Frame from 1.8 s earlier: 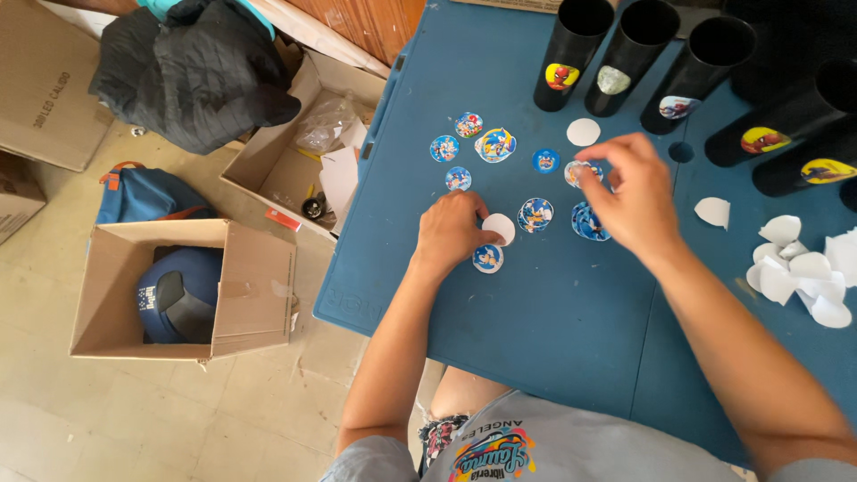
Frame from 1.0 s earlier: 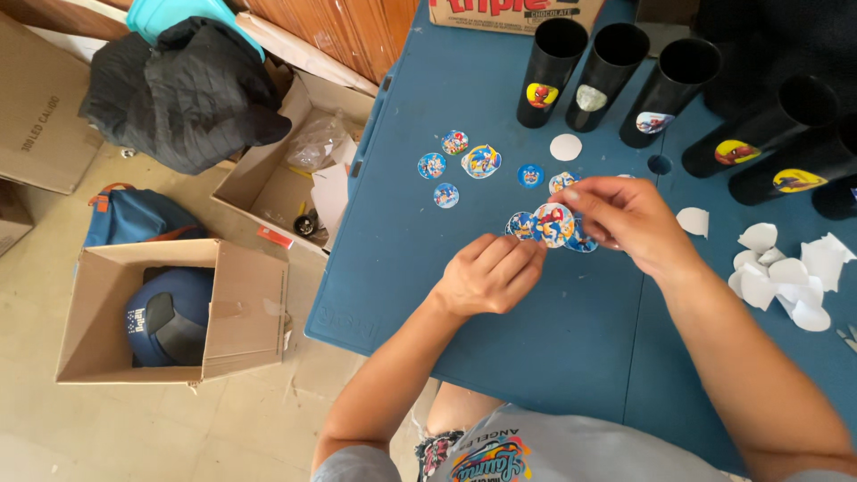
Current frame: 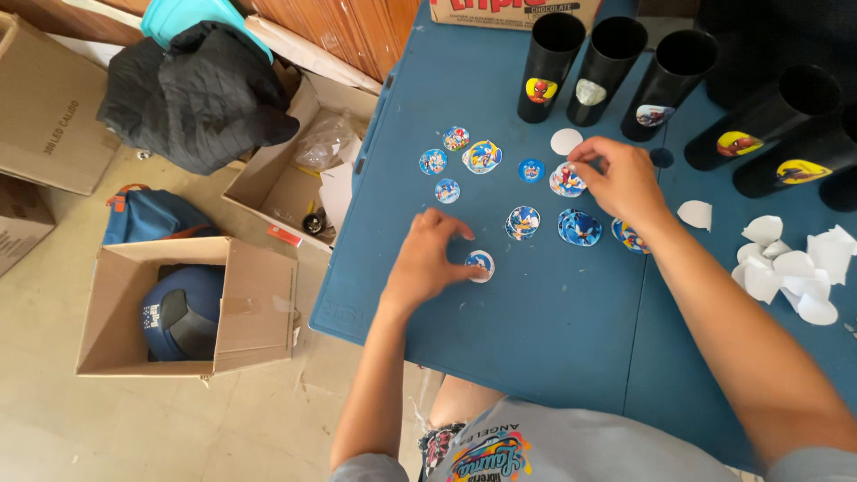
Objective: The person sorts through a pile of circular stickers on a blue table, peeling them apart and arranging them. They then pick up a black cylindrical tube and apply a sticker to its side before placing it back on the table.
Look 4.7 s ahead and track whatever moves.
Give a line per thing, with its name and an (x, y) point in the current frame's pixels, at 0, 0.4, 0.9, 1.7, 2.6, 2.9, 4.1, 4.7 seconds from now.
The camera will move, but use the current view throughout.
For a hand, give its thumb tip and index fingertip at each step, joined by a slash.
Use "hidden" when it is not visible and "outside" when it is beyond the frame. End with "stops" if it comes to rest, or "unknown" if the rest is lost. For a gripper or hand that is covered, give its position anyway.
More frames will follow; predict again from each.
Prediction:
small blue Sonic sticker with white rim: (479, 266) (480, 262) (477, 264) hidden (635, 187) stops
left hand: (481, 272)/(471, 237) (490, 282)/(470, 252) (495, 277)/(474, 252) (639, 266)/(654, 211) (616, 250)/(616, 248) (679, 307)/(642, 304) (671, 281)/(628, 293) (606, 213)/(587, 236)
right hand: (573, 165)/(570, 160) (641, 128)/(644, 112) (673, 233)/(670, 221) (666, 259)/(665, 249) (617, 314)/(640, 325) (617, 332)/(641, 347) (625, 316)/(639, 333) (648, 284)/(659, 313)

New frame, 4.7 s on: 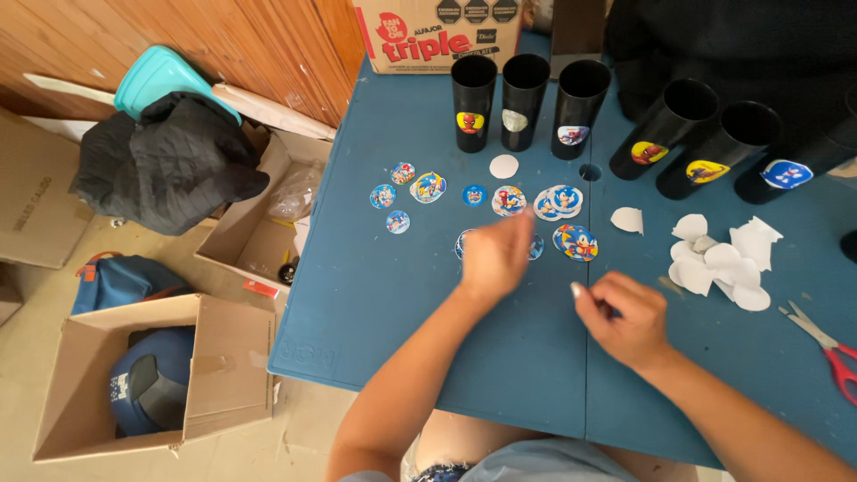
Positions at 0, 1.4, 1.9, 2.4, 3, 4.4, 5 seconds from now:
round blue, red and yellow Sonic sticker: (578, 244) (583, 244) (585, 243) (599, 239) (586, 237) (597, 249) (603, 248)
left hand: (532, 223)/(522, 247) (511, 197)/(502, 234) (507, 198)/(500, 231) (590, 257)/(586, 257) (572, 242)/(573, 257) (543, 230)/(547, 228) (520, 215)/(507, 179)
right hand: (579, 285)/(595, 312) (571, 263)/(595, 225) (581, 257)/(595, 230) (591, 254)/(609, 217) (607, 242)/(603, 234) (603, 248)/(604, 242) (606, 241)/(613, 226)

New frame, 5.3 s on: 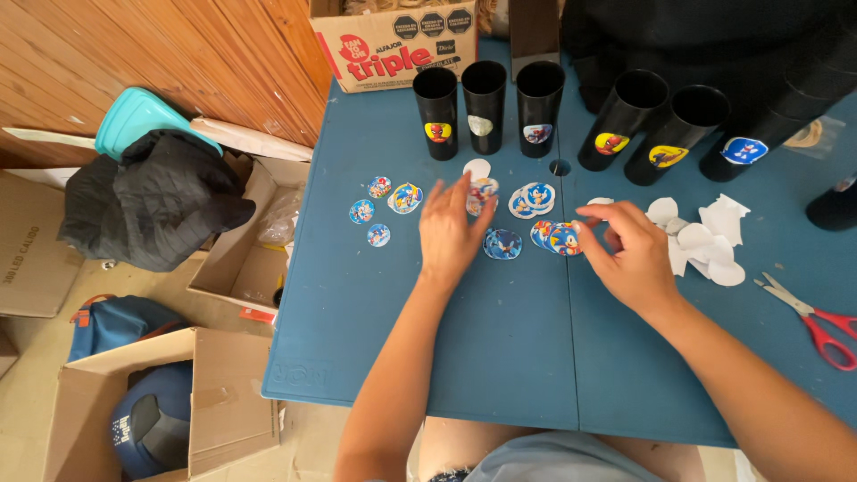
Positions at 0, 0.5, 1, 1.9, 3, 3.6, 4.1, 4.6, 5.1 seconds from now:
round Sonic and friends sticker: (482, 195) (557, 228) (558, 231) (555, 241) (553, 245) (558, 255) stops
left hand: (496, 202)/(474, 175) (542, 229)/(550, 227) (565, 248)/(557, 215) (553, 254)/(548, 253) (551, 248)/(547, 255) (552, 259)/(545, 263) (553, 261)/(547, 264) (556, 262)/(556, 261) (558, 262)/(558, 259)
right hand: (575, 225)/(577, 214) (578, 225)/(565, 229) (572, 235)/(565, 230) (567, 250)/(559, 244) (563, 253)/(556, 251) (566, 263)/(561, 271) (566, 263)/(563, 271) (564, 258)/(566, 265) (566, 260)/(566, 263)

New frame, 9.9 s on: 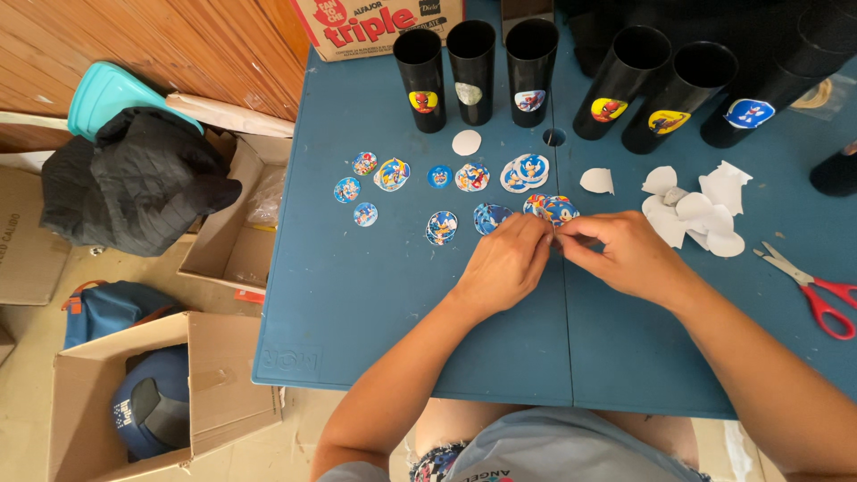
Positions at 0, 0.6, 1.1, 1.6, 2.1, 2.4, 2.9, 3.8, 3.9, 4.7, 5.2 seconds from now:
round Sonic and friends sticker: (554, 230) (555, 231) (555, 231) (557, 230) (557, 231) (559, 229) (557, 230) (542, 212) (542, 212) (584, 174) (652, 102)
black cylindrical tube with pale Spider-Man sticker: (530, 74) (530, 74) (530, 74) (530, 74) (530, 74) (530, 74) (530, 74) (530, 74) (530, 74) (530, 74) (554, 78)
left hand: (549, 237)/(549, 238) (547, 236)/(550, 237) (550, 236)/(552, 236) (549, 237)/(552, 238) (553, 239)/(551, 239) (557, 237)/(551, 238) (555, 238)/(547, 238) (527, 218)/(525, 226) (525, 216)/(525, 225) (541, 130)/(537, 102) (549, 48)/(530, 53)
right hand: (560, 241)/(562, 248) (559, 242)/(562, 245) (559, 242)/(561, 247) (560, 242)/(565, 247) (560, 240)/(564, 246) (561, 239)/(563, 246) (557, 242)/(559, 248) (687, 180)/(715, 198) (631, 183)/(657, 179) (601, 184)/(607, 178) (652, 166)/(674, 132)

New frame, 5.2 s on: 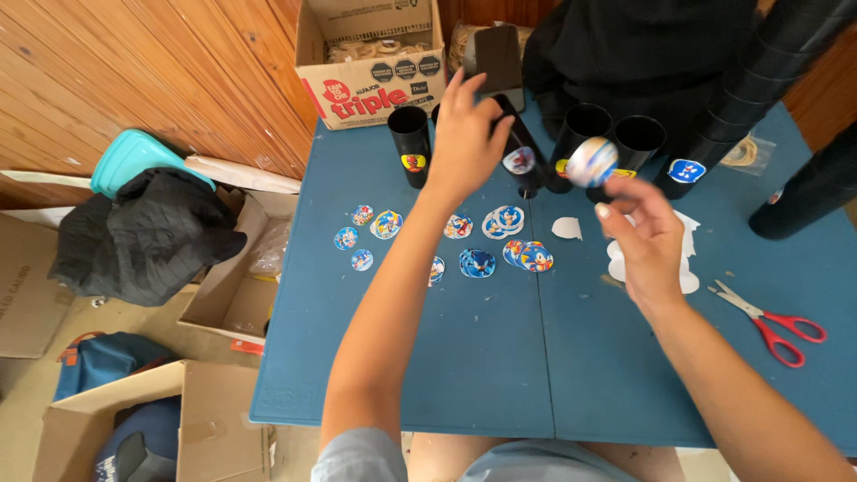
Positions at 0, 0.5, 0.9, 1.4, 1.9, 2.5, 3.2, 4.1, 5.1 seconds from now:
round Sonic and friends sticker: (592, 162) (611, 117) (530, 216) (517, 211) (520, 210) (523, 206) (521, 204) hidden (489, 165)
black cylindrical tube with pale Spider-Man sticker: (516, 143) (510, 181) (469, 172) (478, 182) (482, 183) (496, 185) (511, 191) (507, 197) (490, 146)
left hand: (509, 121)/(496, 125) (506, 139)/(466, 101) (449, 139)/(452, 119) (448, 149)/(455, 125) (451, 155)/(461, 127) (460, 159)/(463, 131) (449, 144)/(476, 133) (527, 168)/(511, 131) (305, 149)/(330, 126)
right hand: (597, 212)/(612, 184) (544, 248)/(604, 150) (558, 222)/(562, 209) (536, 218)/(546, 208) (535, 214)/(549, 211) (530, 224)/(554, 196) (514, 226)/(553, 180) (523, 217)/(548, 144) (485, 151)/(494, 107)

